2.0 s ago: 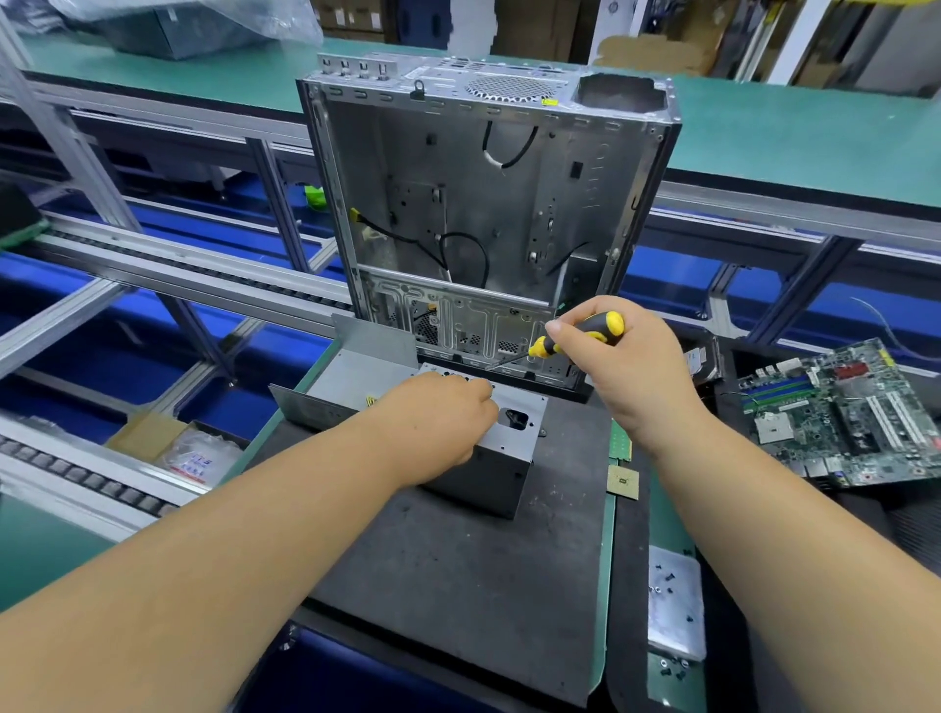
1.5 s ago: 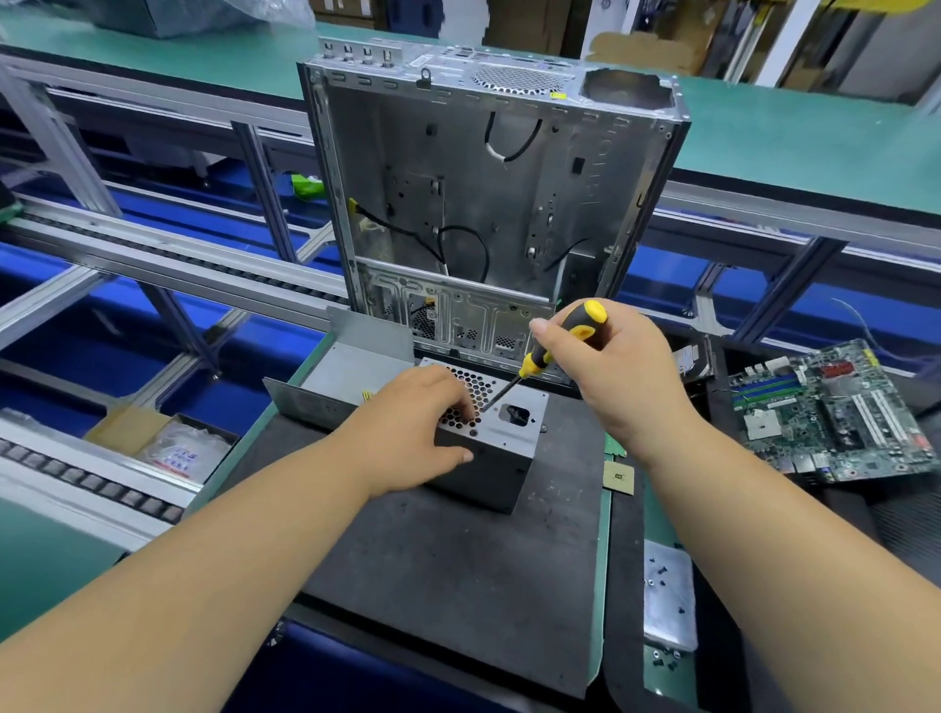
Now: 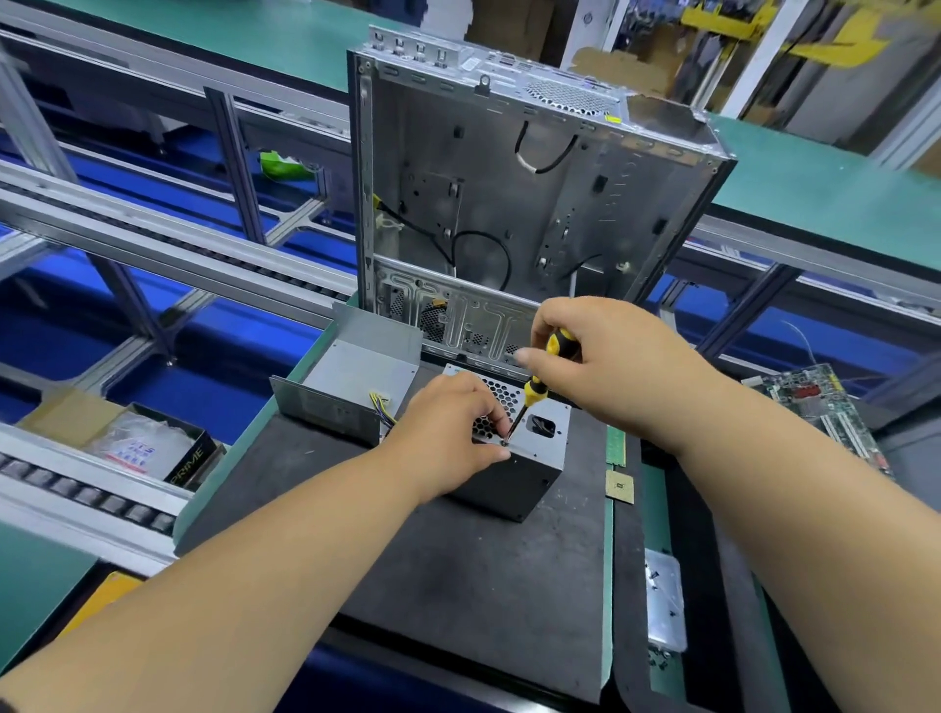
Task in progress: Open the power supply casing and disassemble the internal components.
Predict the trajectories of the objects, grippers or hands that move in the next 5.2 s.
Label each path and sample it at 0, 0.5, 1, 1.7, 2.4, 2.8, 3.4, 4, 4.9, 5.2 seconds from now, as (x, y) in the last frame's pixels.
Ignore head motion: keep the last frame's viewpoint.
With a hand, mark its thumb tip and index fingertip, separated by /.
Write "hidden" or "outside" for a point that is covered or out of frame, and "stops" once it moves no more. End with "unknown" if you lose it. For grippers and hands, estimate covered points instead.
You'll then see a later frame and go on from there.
yellow and black screwdriver: (538, 382) (535, 381) (537, 382) (517, 423) (520, 439) (515, 438) (529, 431) (532, 419) (551, 341) (511, 316)
gray power supply with honeycomb grille: (503, 454) (501, 454) (489, 445) (482, 452) (483, 459) (484, 457) (484, 455) (488, 451) stops
left hand: (512, 450)/(507, 432) (512, 444)/(505, 430) (462, 362)/(457, 401) (509, 390)/(495, 419) (522, 413)/(500, 433) (520, 411)/(501, 435) (519, 409)/(505, 430) (519, 402)/(505, 425) (444, 364)/(447, 379) (432, 393)/(438, 383)
right hand: (521, 350)/(540, 356) (524, 352)/(535, 351) (524, 346)/(533, 333) (499, 403)/(522, 397) (499, 401)/(541, 413) (502, 414)/(533, 425) (521, 381)/(562, 397) (529, 385)/(563, 397) (573, 305)/(571, 328) (515, 282)/(527, 307)

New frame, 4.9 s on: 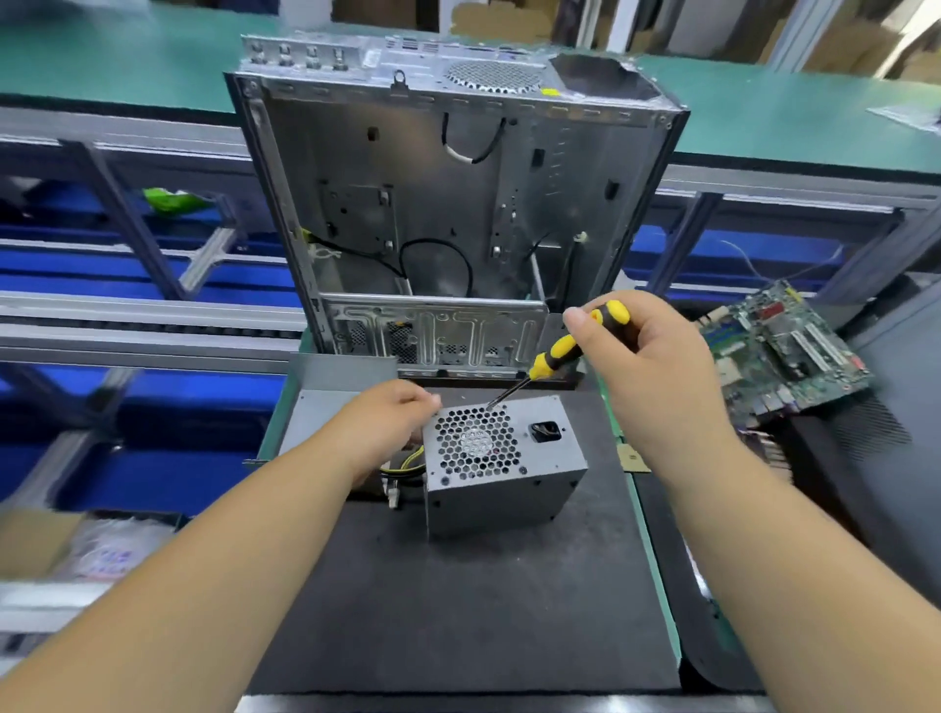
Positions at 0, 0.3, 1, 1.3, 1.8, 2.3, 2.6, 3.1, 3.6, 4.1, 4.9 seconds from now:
yellow and black screwdriver: (556, 357) (503, 338) (495, 343) (509, 333) (505, 329) (498, 321) (492, 326) (478, 321) (483, 320) (478, 322) (475, 320)
gray power supply with honeycomb grille: (497, 470) (501, 466) stops
small screw: (448, 417) (448, 417) (465, 405) (471, 396) (479, 383) stops
left hand: (434, 395)/(441, 409) (430, 430)/(433, 416) (433, 417)/(451, 401) (445, 399)/(468, 387) (441, 387)/(464, 387) (446, 376)/(457, 398) stops
right hand: (571, 314)/(573, 338) (499, 302)/(516, 322) (485, 308)/(505, 323) (499, 295)/(519, 312) (498, 295)/(515, 309) (480, 296)/(498, 260) (488, 297)/(467, 268) (480, 268)/(474, 262) (474, 260)/(482, 277) (484, 238)/(458, 278) (472, 245)/(457, 273)

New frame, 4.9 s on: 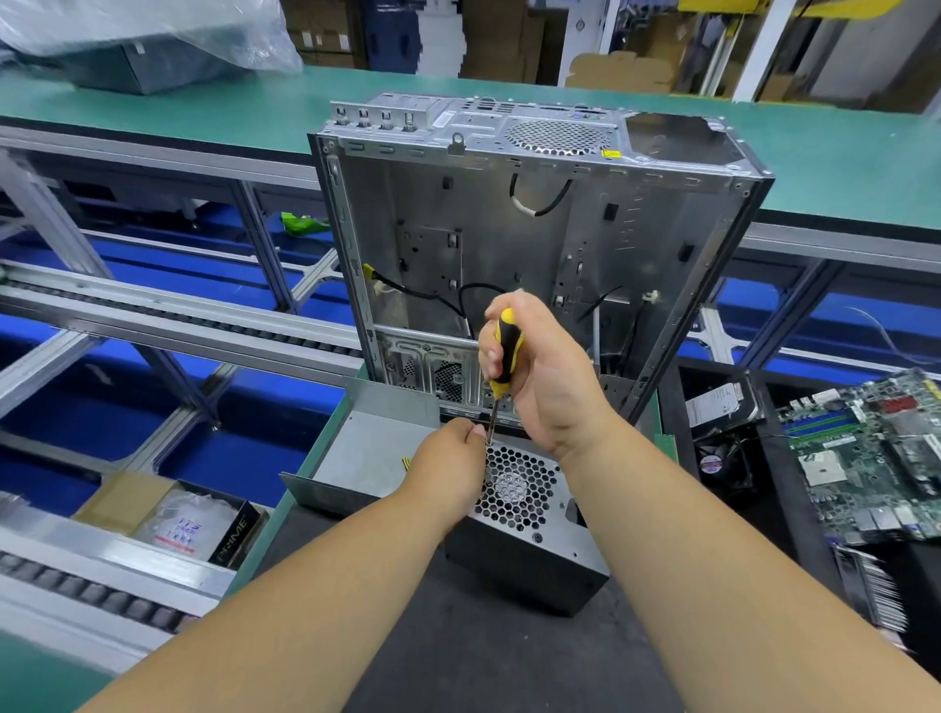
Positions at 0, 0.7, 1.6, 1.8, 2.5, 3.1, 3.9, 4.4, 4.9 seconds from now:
yellow and black screwdriver: (500, 376) (501, 377) (495, 372) (506, 374) (504, 372) (506, 379) (547, 382) (607, 392) (706, 490)
small screw: (490, 444) (487, 446) (490, 443) (489, 443) (486, 437) (483, 435) (494, 442) (529, 415) (644, 481)
left hand: (476, 422)/(481, 447) (476, 423)/(480, 448) (476, 422)/(484, 444) (480, 422)/(486, 443) (497, 441)/(490, 440) (499, 452)/(489, 444) (496, 446)/(492, 444) (518, 407)/(526, 410) (632, 470)/(641, 462)
right hand: (505, 300)/(487, 327) (501, 303)/(495, 329) (505, 293)/(479, 325) (523, 289)/(485, 337) (510, 316)/(495, 339) (498, 360)/(504, 354) (550, 361)/(554, 358) (577, 400)/(574, 397) (643, 486)/(653, 478)

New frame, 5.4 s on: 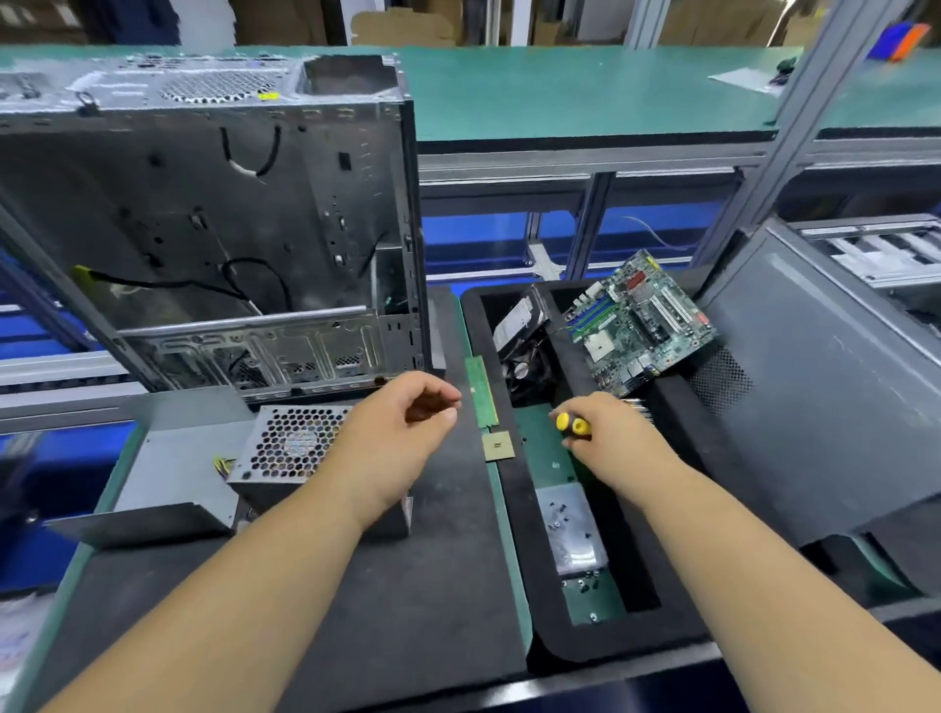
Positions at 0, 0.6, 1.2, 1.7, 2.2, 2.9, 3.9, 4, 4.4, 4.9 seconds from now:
yellow and black screwdriver: (569, 423) (442, 347) (218, 403) (205, 412) (185, 427) (173, 406) (189, 407) (176, 412) (165, 410) (174, 404)
gray power supply with honeycomb grille: (309, 463) (330, 474) (332, 475) (326, 475) (323, 479) (332, 474) (323, 480) (324, 480) (326, 478) (332, 477)
left hand: (447, 414)/(460, 400) (294, 432)/(289, 407) (251, 463)/(244, 479) (251, 456)/(248, 475) (253, 459)/(239, 479) (255, 455)/(251, 473) (257, 456)/(249, 470) (256, 456)/(249, 471) (258, 454)/(248, 472) (264, 457)/(263, 468)
right hand: (565, 441)/(553, 421) (416, 363)/(402, 345) (211, 380)/(196, 363) (199, 389)/(179, 376) (172, 413)/(154, 376) (161, 343)/(168, 334) (199, 301)/(154, 347) (163, 327)/(167, 346) (161, 327)/(135, 357) (144, 336)/(166, 351)

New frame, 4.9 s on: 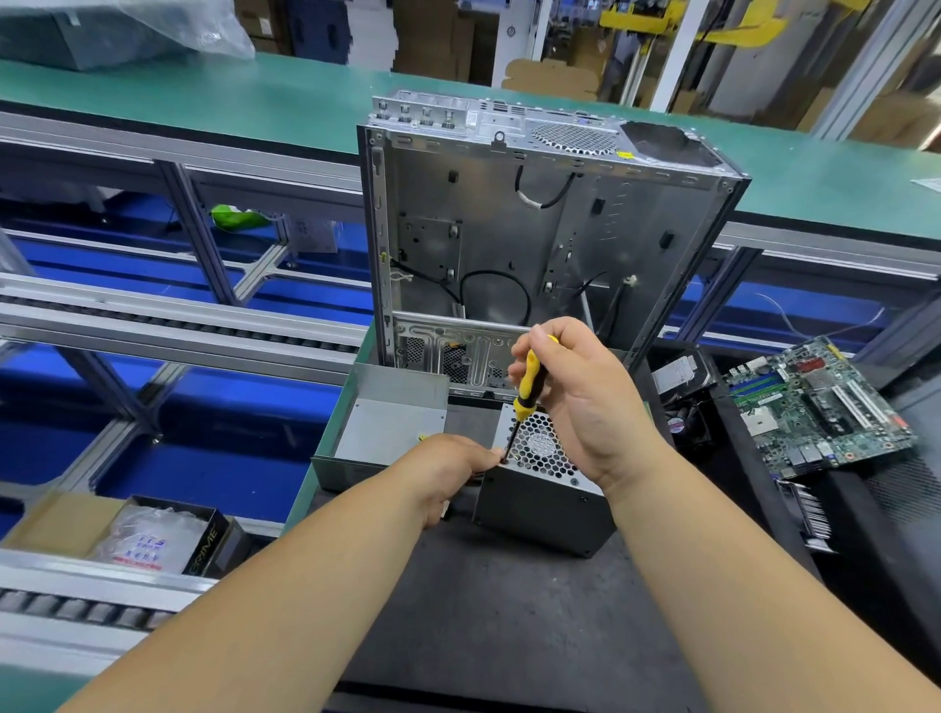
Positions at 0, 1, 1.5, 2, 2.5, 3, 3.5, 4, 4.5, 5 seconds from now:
yellow and black screwdriver: (528, 394) (524, 392) (526, 396) (526, 396) (523, 396) (532, 397) (530, 397) (537, 396) (526, 388) (657, 375)
small screw: (504, 460) (505, 460) (505, 459) (505, 461) (504, 460) (505, 459) (504, 458) (504, 458) (504, 457) (542, 418)
left hand: (503, 451)/(496, 460) (502, 450)/(495, 459) (499, 448)/(496, 458) (501, 450)/(496, 465) (502, 448)/(500, 465) (501, 446)/(494, 462) (495, 443)/(491, 455) (509, 460)/(505, 447) (512, 461)/(501, 459) (549, 422)/(556, 419)
right hand: (530, 334)/(523, 348) (540, 326)/(521, 340) (530, 333)/(526, 348) (553, 319)/(498, 342) (537, 335)/(512, 348) (558, 321)/(531, 351) (567, 317)/(511, 349) (549, 326)/(532, 344) (544, 338)/(514, 332) (649, 325)/(627, 319)

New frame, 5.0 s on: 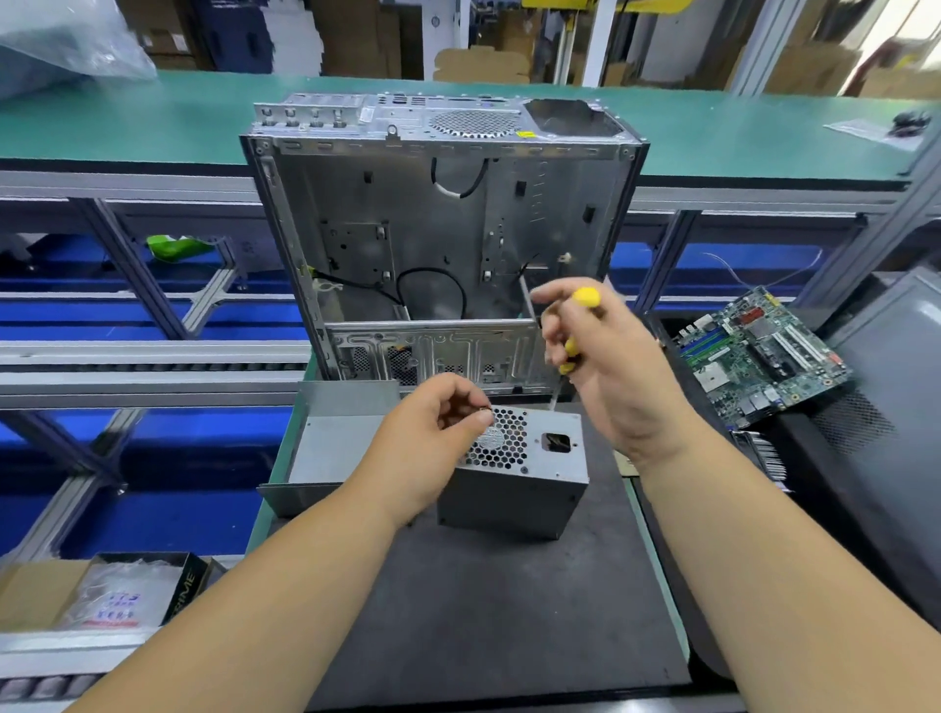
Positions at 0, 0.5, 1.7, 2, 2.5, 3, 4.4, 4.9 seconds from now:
yellow and black screwdriver: (572, 351) (672, 403) (593, 404) (584, 396) (598, 376) (584, 397) (555, 420) (576, 345)
gray power supply with honeycomb grille: (515, 472) (515, 472) (494, 469) (501, 457) (503, 439) (496, 447) (502, 454) (507, 453)
small screw: (488, 409) (617, 405) hidden hidden hidden hidden hidden hidden
left hand: (485, 414)/(488, 410) (613, 396)/(640, 416) (460, 407)/(457, 411) (465, 416)/(461, 405) (473, 427)/(484, 423) (491, 401)/(504, 418) (497, 403)/(503, 415) (499, 408)/(506, 422)
right hand: (556, 303)/(536, 300) (618, 413)/(624, 402) (567, 414)/(569, 425) (553, 413)/(560, 418) (566, 377)/(566, 368) (550, 400)/(543, 379) (546, 426)/(543, 413) (588, 321)/(580, 307)

